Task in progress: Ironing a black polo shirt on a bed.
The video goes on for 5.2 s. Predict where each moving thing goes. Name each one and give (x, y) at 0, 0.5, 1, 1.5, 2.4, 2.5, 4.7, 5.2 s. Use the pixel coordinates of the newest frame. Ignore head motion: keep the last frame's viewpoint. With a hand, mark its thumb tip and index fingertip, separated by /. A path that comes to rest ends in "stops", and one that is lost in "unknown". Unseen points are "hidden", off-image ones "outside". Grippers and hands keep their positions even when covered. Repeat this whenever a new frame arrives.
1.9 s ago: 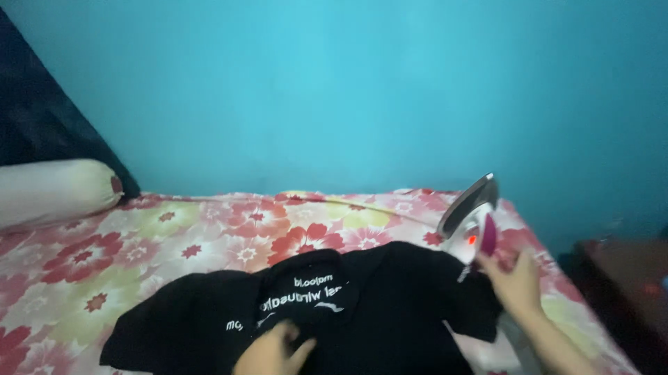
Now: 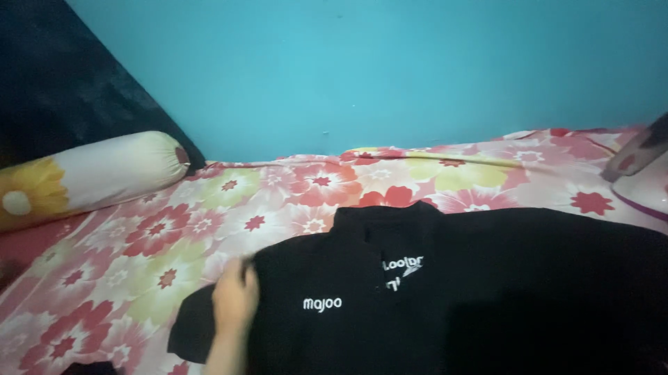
white and magenta clothes iron: hidden hidden (667, 151) outside outside stops
black polo shirt with white logos: (412, 302) (421, 300) (425, 281) (425, 281) (425, 281) (425, 281) (386, 293) (394, 294)
left hand: (251, 265)/(245, 258) (209, 277)/(196, 279) (503, 345)/(486, 305) (420, 267)/(390, 238) (545, 288)/(502, 240) (545, 287)/(501, 241) (220, 296)/(211, 288) (170, 331)/(154, 338)

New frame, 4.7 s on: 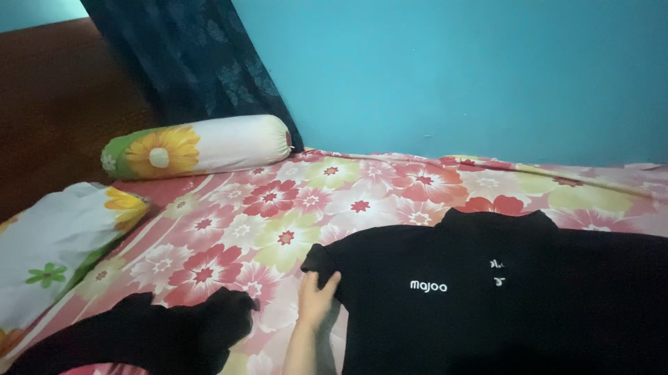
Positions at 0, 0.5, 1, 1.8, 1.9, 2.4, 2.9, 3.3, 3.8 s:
black polo shirt with white logos: (496, 302) (504, 306) (521, 308) stops
left hand: (338, 273)/(327, 265) (292, 295)/(277, 298) (316, 270)/(307, 251) (478, 344)/(444, 292) (485, 348)/(446, 298) (473, 304)/(446, 273) (574, 242)/(554, 223) (558, 231)/(537, 218) (483, 224)/(461, 206)

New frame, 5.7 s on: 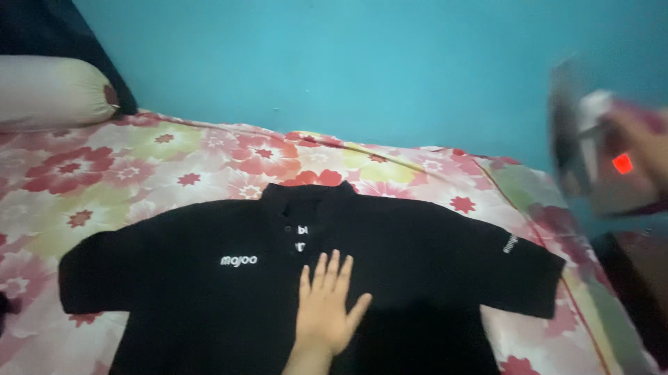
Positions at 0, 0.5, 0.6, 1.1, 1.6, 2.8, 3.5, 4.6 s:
white and magenta clothes iron: hidden (499, 261) (496, 266) (501, 279) (502, 261) (507, 270) (516, 285) (511, 274)
left hand: (371, 295)/(349, 255) (373, 307)/(341, 265) (371, 310)/(341, 271) (366, 302)/(338, 263) (364, 303)/(336, 264) (366, 299)/(340, 258) (368, 303)/(343, 262) (365, 306)/(339, 266)

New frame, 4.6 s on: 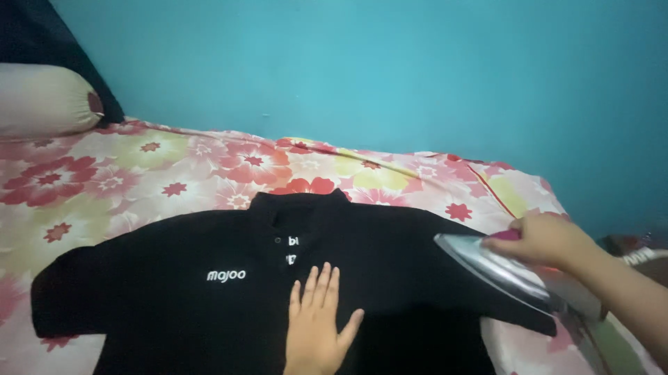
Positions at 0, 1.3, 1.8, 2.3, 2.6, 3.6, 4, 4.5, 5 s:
white and magenta clothes iron: (506, 272) (404, 244) (401, 245) (416, 240) (415, 250) (374, 284) (374, 302) (387, 346) (371, 312)
left hand: (359, 308)/(332, 269) (360, 311)/(327, 267) (360, 311)/(325, 270) (361, 308)/(326, 267) (356, 312)/(320, 265) (171, 344)/(161, 307) (169, 341)/(159, 306) (167, 340)/(157, 305) (163, 341)/(156, 304)
right hand: (484, 248)/(519, 246) (379, 229)/(406, 219) (373, 219)/(406, 220) (393, 223)/(420, 217) (393, 228)/(420, 226) (352, 268)/(382, 260) (347, 285)/(379, 275) (370, 320)/(408, 321) (348, 285)/(387, 277)

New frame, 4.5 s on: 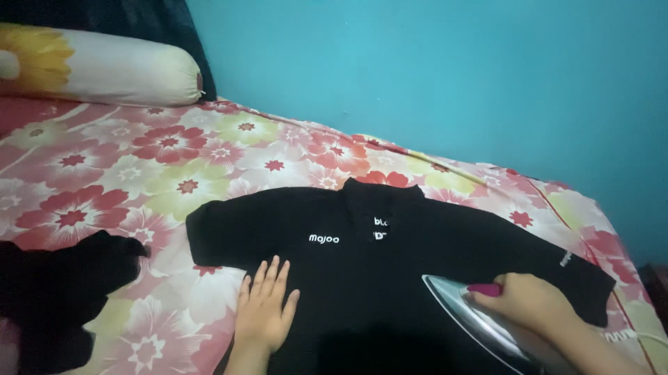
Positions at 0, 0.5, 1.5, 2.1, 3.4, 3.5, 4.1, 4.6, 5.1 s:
white and magenta clothes iron: (482, 323) (464, 294) (423, 264) (415, 257) (442, 221) (443, 220) (409, 202) (405, 204) (417, 218)
left hand: (296, 291)/(283, 262) (293, 290)/(282, 261) (291, 293)/(280, 263) (291, 298)/(280, 267) (293, 305)/(283, 273) (292, 306)/(282, 274) (284, 303)/(285, 287) (286, 300)/(284, 285) (286, 296)/(284, 282)
right hand: (470, 299)/(499, 306) (447, 268)/(477, 267) (399, 235)/(429, 243) (397, 228)/(425, 234) (427, 193)/(453, 198) (427, 191)/(454, 195) (390, 190)/(409, 184) (387, 186)/(407, 186) (397, 200)/(418, 199)

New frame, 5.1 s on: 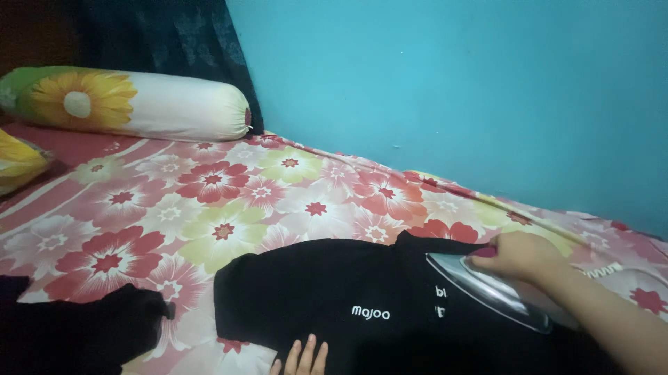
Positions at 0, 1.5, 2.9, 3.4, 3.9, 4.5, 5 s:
white and magenta clothes iron: (495, 291) outside outside outside outside outside outside
black polo shirt with white logos: (433, 318) (433, 318) (433, 318) outside outside outside outside
left hand: (325, 361)/(325, 344) outside/(317, 340) outside outside outside outside outside
right hand: (468, 265)/(494, 264) (536, 343)/(580, 351) outside outside outside outside outside

